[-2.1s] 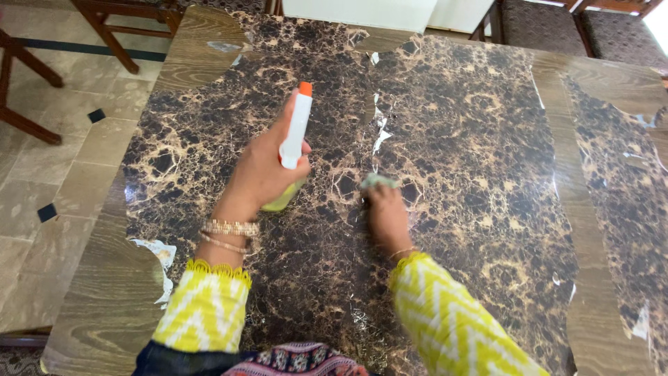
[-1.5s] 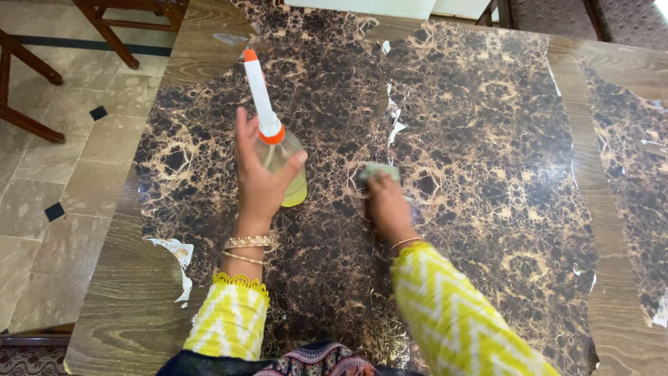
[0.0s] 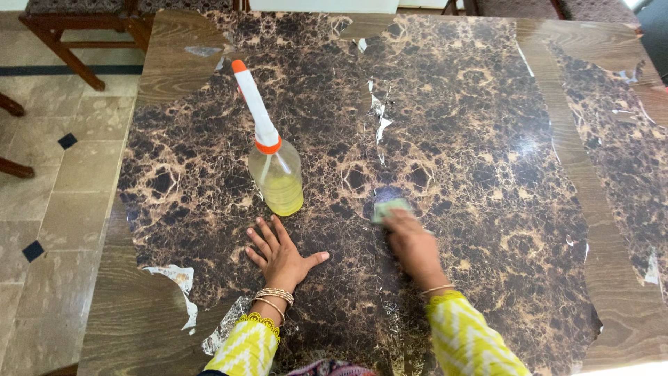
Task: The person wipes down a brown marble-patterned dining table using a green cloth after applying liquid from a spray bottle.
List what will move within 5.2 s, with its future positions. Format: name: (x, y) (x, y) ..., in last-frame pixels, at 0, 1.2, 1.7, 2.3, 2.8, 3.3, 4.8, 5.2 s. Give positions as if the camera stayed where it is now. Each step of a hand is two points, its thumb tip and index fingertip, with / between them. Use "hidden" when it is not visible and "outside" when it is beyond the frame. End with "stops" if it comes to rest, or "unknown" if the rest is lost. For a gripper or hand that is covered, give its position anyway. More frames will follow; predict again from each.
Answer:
green cloth: (390, 211) (403, 237) (406, 222) (412, 217) (445, 228) (436, 247) (354, 261) (383, 258)
left hand: (329, 255)/(271, 218) (392, 292)/(358, 228) (396, 296)/(361, 229) (393, 297)/(357, 230) (393, 299)/(358, 231) (371, 301)/(339, 236) (359, 319)/(325, 243) (350, 321)/(329, 242)
right hand: (395, 229)/(383, 215) (411, 260)/(397, 247) (416, 241)/(400, 231) (428, 232)/(405, 220) (450, 246)/(435, 235) (446, 259)/(427, 254) (369, 276)/(345, 268) (393, 273)/(375, 261)

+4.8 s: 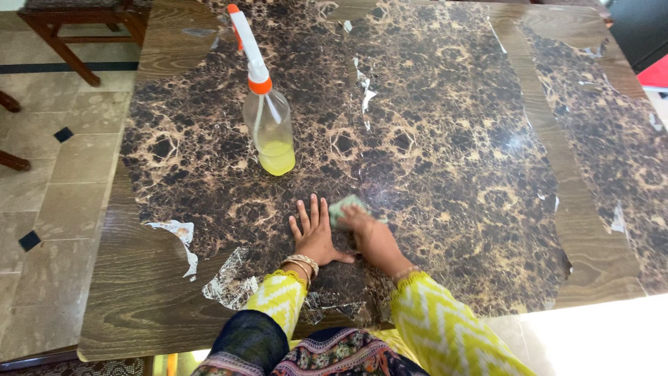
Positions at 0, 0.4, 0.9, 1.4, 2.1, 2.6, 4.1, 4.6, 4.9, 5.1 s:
green cloth: (348, 211) (373, 209) (377, 236) (375, 245) (409, 218) (422, 239) (512, 218) (488, 250) (503, 215) (487, 233)
left hand: (353, 263)/(320, 199) (345, 265)/(324, 197) (344, 265)/(327, 199) (358, 269)/(340, 206) (405, 270)/(372, 209) (403, 269)/(370, 209) (403, 271)/(371, 210) (404, 274)/(373, 215) (408, 280)/(377, 216) (407, 281)/(377, 217)
right hand: (361, 224)/(340, 217) (382, 222)/(366, 212) (383, 254)/(369, 243) (385, 260)/(367, 253) (414, 233)/(401, 221) (430, 254)/(415, 242) (510, 230)/(502, 215) (497, 266)/(485, 253) (500, 228)/(492, 215) (491, 247)/(479, 237)

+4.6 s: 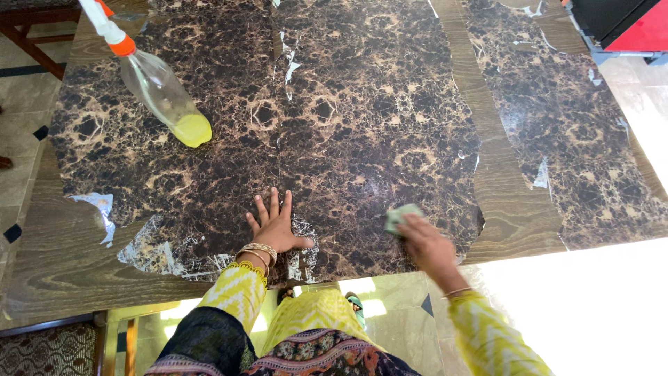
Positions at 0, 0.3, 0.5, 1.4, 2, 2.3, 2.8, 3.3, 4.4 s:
green cloth: (403, 219) (423, 185) (402, 202) (454, 219) (467, 228) (411, 224) (398, 240) (421, 242) (322, 229)
left hand: (314, 246)/(287, 190) (317, 251)/(289, 191) (316, 252)/(289, 192) (328, 237)/(336, 204) (318, 247)/(297, 207) (309, 259)/(286, 213) (297, 265)/(270, 217) (289, 272)/(269, 222) (284, 276)/(268, 225)
right hand: (411, 235)/(400, 223) (420, 198)/(412, 186) (405, 217)/(394, 207) (462, 234)/(447, 220) (463, 243)/(455, 229) (414, 239)/(402, 225) (394, 254)/(386, 242) (417, 249)/(410, 241) (332, 242)/(315, 236)

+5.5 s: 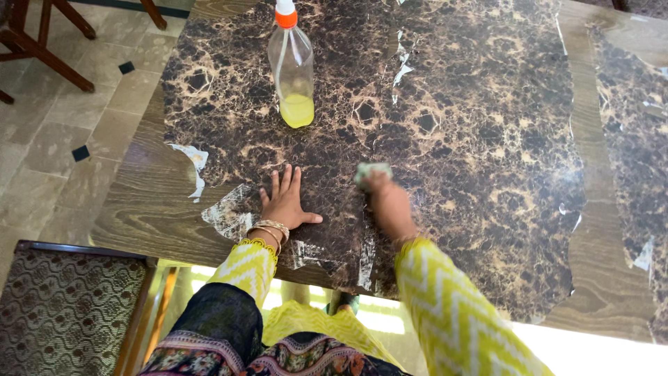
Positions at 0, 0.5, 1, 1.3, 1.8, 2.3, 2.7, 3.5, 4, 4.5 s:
green cloth: (372, 175) (380, 141) (365, 124) (332, 126) (363, 137) (370, 185) (333, 198) (322, 245) (324, 216) (368, 234)
left hand: (322, 222)/(297, 166) (325, 226)/(298, 167) (323, 227)/(298, 166) (323, 229)/(298, 168) (322, 230)/(296, 169) (306, 235)/(296, 175) (302, 240)/(288, 180) (298, 243)/(284, 181) (300, 243)/(287, 182) (309, 239)/(309, 189)
right hand: (382, 185)/(374, 176) (385, 150)/(372, 144) (372, 129)/(361, 126) (338, 136)/(328, 129) (365, 151)/(354, 139) (374, 200)/(362, 192) (340, 214)/(322, 200) (323, 265)/(312, 251) (328, 252)/(316, 224) (364, 255)/(358, 236)

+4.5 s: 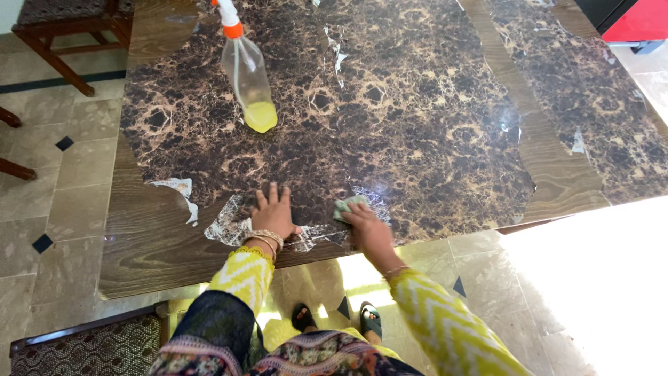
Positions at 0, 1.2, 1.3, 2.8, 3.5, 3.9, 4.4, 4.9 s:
green cloth: (351, 209) (424, 201) (418, 197) (280, 180) (288, 191) (319, 220) (301, 203) (241, 202)
left hand: (301, 231)/(285, 188) (357, 242)/(325, 208) (357, 242)/(324, 208) (288, 205)/(284, 175) (286, 214)/(298, 187) (306, 245)/(327, 224) (287, 230)/(306, 202) (240, 234)/(249, 203)
right hand: (354, 228)/(343, 213) (426, 210)/(415, 206) (420, 200)/(408, 195) (375, 204)/(374, 190) (375, 204)/(371, 191) (369, 206)/(371, 192) (325, 205)/(323, 192) (304, 215)/(314, 198)

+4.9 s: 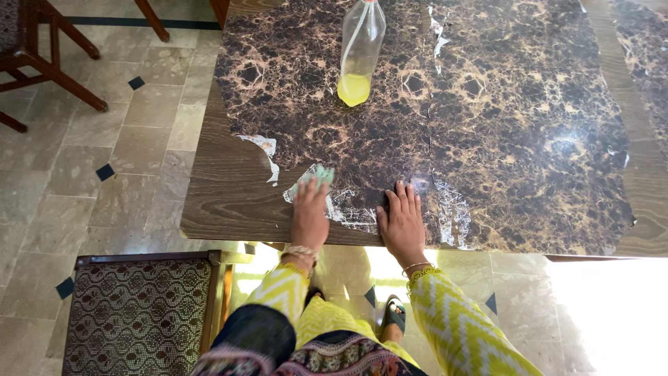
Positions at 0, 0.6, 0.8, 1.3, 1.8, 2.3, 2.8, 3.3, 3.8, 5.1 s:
green cloth: (317, 179) (281, 177) (325, 174) (295, 162) (326, 161) (346, 136) (294, 109) (284, 114) (350, 136) (297, 143)
left hand: (311, 210)/(324, 181) (273, 199)/(290, 175) (320, 192)/(330, 174) (289, 185)/(306, 161) (318, 178)/(333, 170) (335, 154)/(350, 144) (296, 130)/(306, 109) (285, 129)/(292, 118) (336, 153)/(360, 142) (287, 158)/(306, 144)
right hand: (380, 205)/(390, 189) (380, 210)/(385, 195) (381, 210)/(386, 194) (382, 187)/(388, 186) (371, 161)/(374, 145) (371, 157)/(373, 142) (367, 154)/(370, 132) (363, 151)/(368, 132) (363, 152)/(369, 133) (336, 142)/(350, 132)

